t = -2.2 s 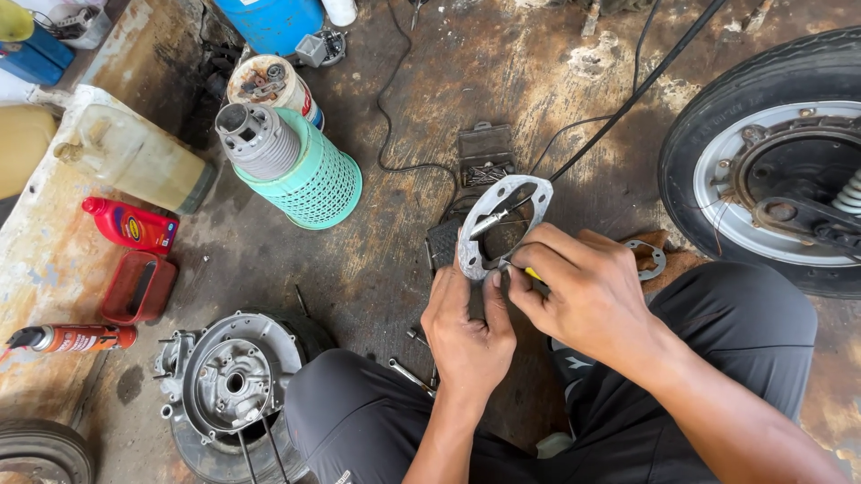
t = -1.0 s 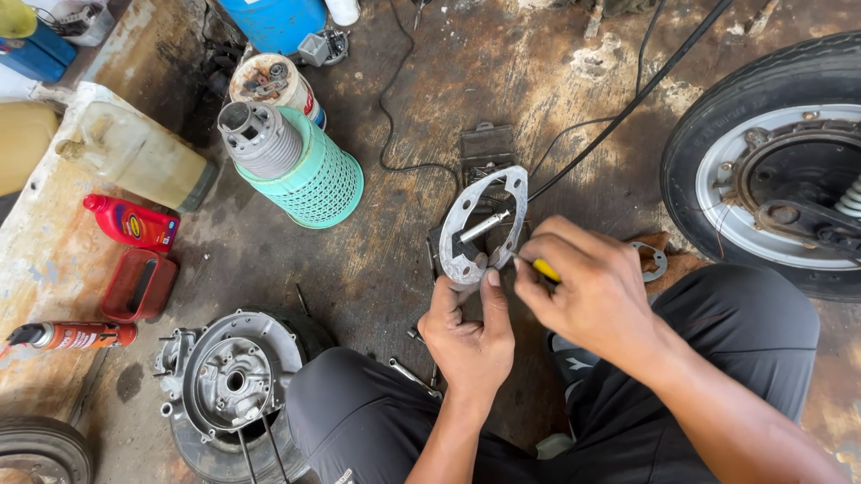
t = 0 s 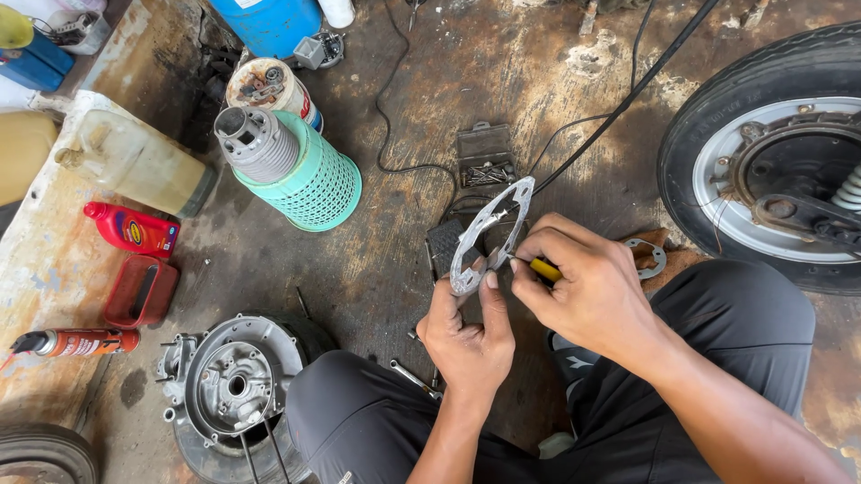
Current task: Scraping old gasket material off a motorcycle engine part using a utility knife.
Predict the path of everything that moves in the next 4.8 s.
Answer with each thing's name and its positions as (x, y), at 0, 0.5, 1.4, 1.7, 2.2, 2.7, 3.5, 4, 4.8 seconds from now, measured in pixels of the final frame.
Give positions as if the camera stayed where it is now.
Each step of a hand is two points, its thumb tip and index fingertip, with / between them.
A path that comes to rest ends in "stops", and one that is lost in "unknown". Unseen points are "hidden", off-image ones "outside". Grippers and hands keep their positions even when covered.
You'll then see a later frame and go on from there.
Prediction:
silver metal ring-shaped gasket plate: (492, 235) (486, 234) (488, 238) (488, 236) (484, 234) (480, 234) (465, 223) (479, 228) (491, 230)
left hand: (490, 278)/(483, 276) (489, 277)/(481, 269) (487, 279)/(480, 268) (489, 277)/(480, 268) (491, 276)/(483, 265) (489, 277)/(479, 263) (483, 268)/(472, 260) (490, 267)/(473, 261) (493, 274)/(487, 272)

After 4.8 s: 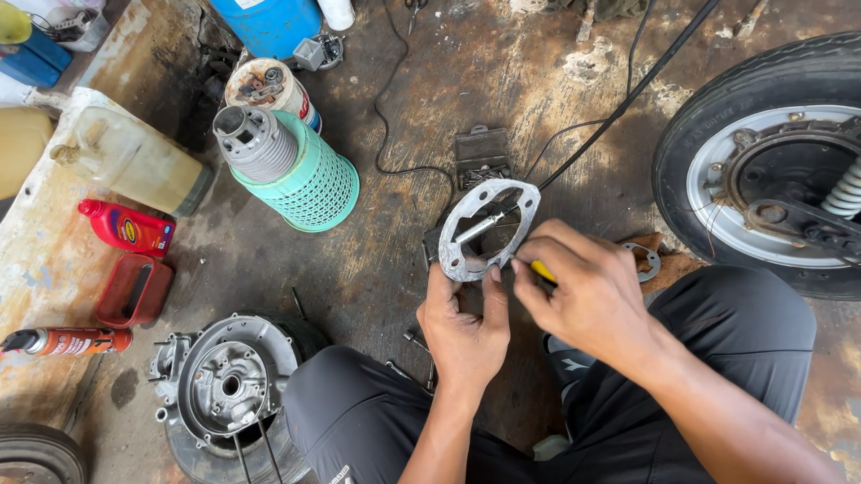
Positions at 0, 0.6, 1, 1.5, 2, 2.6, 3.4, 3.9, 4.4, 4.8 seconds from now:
silver metal ring-shaped gasket plate: (488, 230) (484, 233) (470, 227) (455, 222) (454, 224) (463, 238) (475, 237) stops
yellow utility knife: (542, 270) (550, 262) (570, 261) (550, 264) (542, 266) (555, 267) (551, 272) (543, 276) stops
left hand: (490, 274)/(484, 271) (493, 274)/(476, 262) (475, 263)/(471, 257) (470, 258)/(463, 248) (468, 257)/(462, 251) (484, 261)/(482, 263) (492, 268)/(491, 269) stops
right hand: (518, 262)/(520, 269) (526, 251)/(528, 258) (540, 250)/(535, 252) (540, 273)/(534, 237) (520, 269)/(528, 252) (537, 262)/(547, 246) (525, 250)/(538, 261) (528, 251)/(537, 273) (525, 261)/(535, 280) (530, 253)/(539, 272)

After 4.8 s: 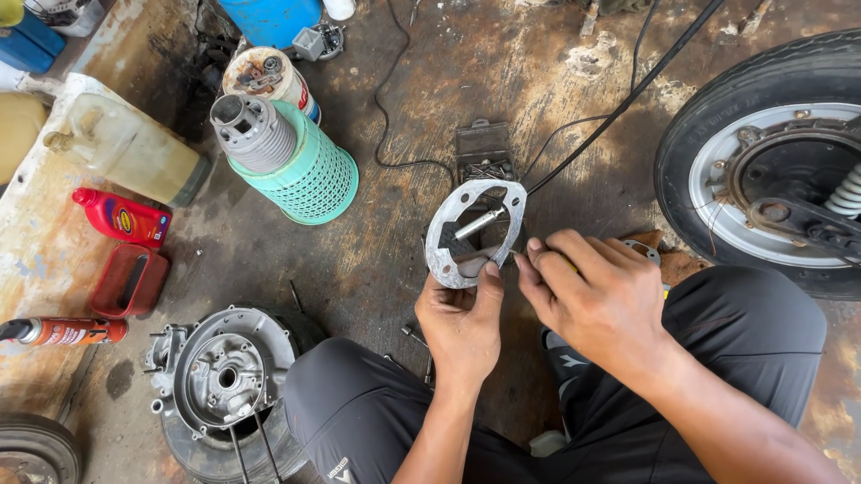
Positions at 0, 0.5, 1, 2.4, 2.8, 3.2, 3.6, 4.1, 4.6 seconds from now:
yellow utility knife: (542, 269) (542, 268) hidden (542, 267) (540, 269) (538, 270) (557, 257) (583, 241) (565, 249)
right hand: (531, 248)/(539, 268) (529, 247)/(539, 269) (529, 246)/(540, 267) (531, 245)/(539, 268) (531, 247)/(538, 269) (530, 249)/(538, 272) (536, 247)/(547, 267) (552, 234)/(542, 229) (533, 245)/(526, 227)

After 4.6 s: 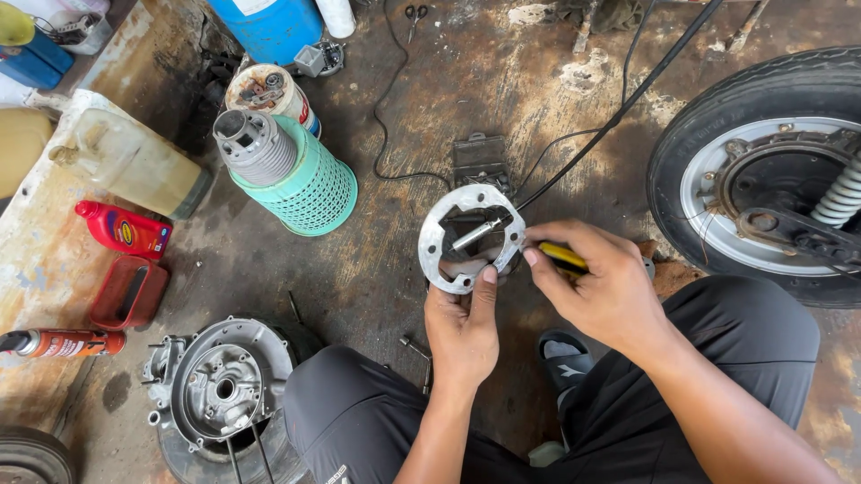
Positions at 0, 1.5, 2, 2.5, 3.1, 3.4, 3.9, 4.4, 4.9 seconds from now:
yellow utility knife: (561, 255) (542, 272) (540, 276) (536, 279) (540, 272) (539, 275) stops
left hand: (488, 267)/(490, 267) (500, 282)/(482, 276) (499, 283)/(478, 282) (496, 281)/(475, 284) (495, 282)/(474, 279) (497, 279)/(476, 273) (511, 277)/(477, 259) (509, 265)/(506, 261) (505, 267)/(502, 268)
right hand: (530, 252)/(523, 235) (528, 247)/(542, 270) (524, 253)/(537, 278) (520, 260)/(533, 285) (525, 250)/(536, 273) (522, 259)/(536, 284) (522, 256)/(534, 278) (524, 256)/(531, 278) (521, 258)/(529, 273)

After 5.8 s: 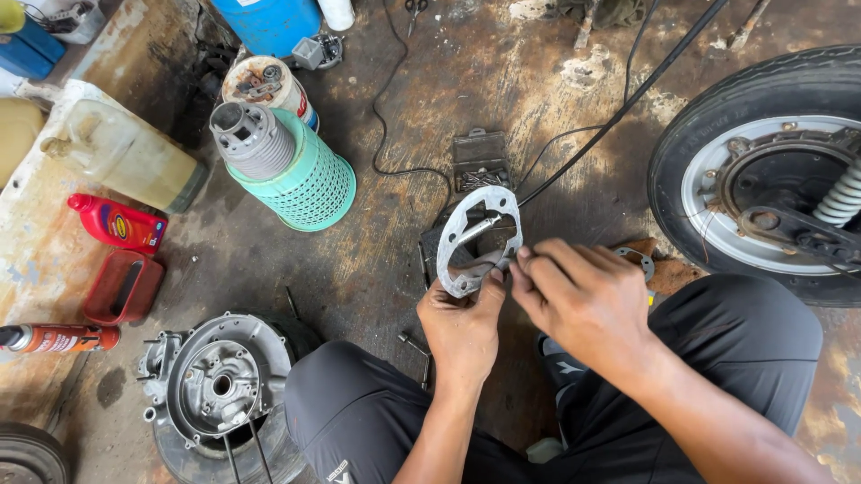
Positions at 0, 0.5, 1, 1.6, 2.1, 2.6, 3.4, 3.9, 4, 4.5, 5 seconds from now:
silver metal ring-shaped gasket plate: (479, 241) (479, 240) (472, 240) (471, 244) (475, 251) (474, 260) (475, 261) (474, 254) (472, 252) (471, 252) (468, 242)
yellow utility knife: (537, 276) (537, 273) (555, 261) (541, 269) (546, 267) (547, 268) (543, 275) (548, 272) (545, 272) (544, 274) (586, 243)
left hand: (500, 274)/(502, 274) (498, 274)/(499, 273) (494, 275)/(493, 275) (509, 268)/(503, 245) (515, 266)/(505, 251) (516, 265)/(504, 253) (519, 267)/(505, 256) (511, 271)/(508, 253) (509, 270)/(504, 254) stops
right hand: (522, 256)/(530, 278) (523, 253)/(534, 273) (540, 235)/(550, 256) (530, 250)/(536, 270) (531, 245)/(541, 264) (531, 245)/(537, 262) (527, 249)/(536, 276) (528, 248)/(550, 272) (527, 248)/(549, 273) (526, 252)/(547, 278) (564, 231)/(565, 220)

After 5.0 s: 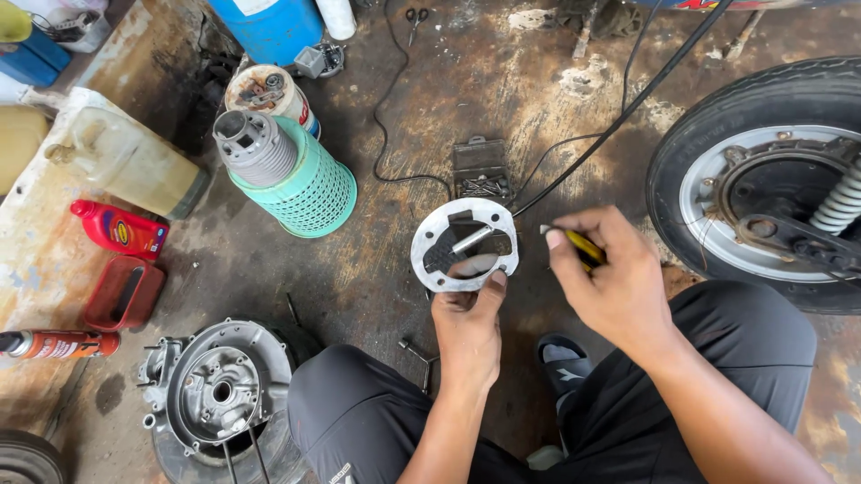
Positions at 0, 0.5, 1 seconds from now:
silver metal ring-shaped gasket plate: (464, 245) (478, 241) (433, 247)
yellow utility knife: (579, 245) (557, 279) (512, 259)
left hand: (504, 273)/(496, 259) (515, 266)/(489, 260) (454, 274)/(444, 274)
right hand: (557, 232)/(557, 222) (522, 243)/(526, 255) (474, 239)/(479, 246)

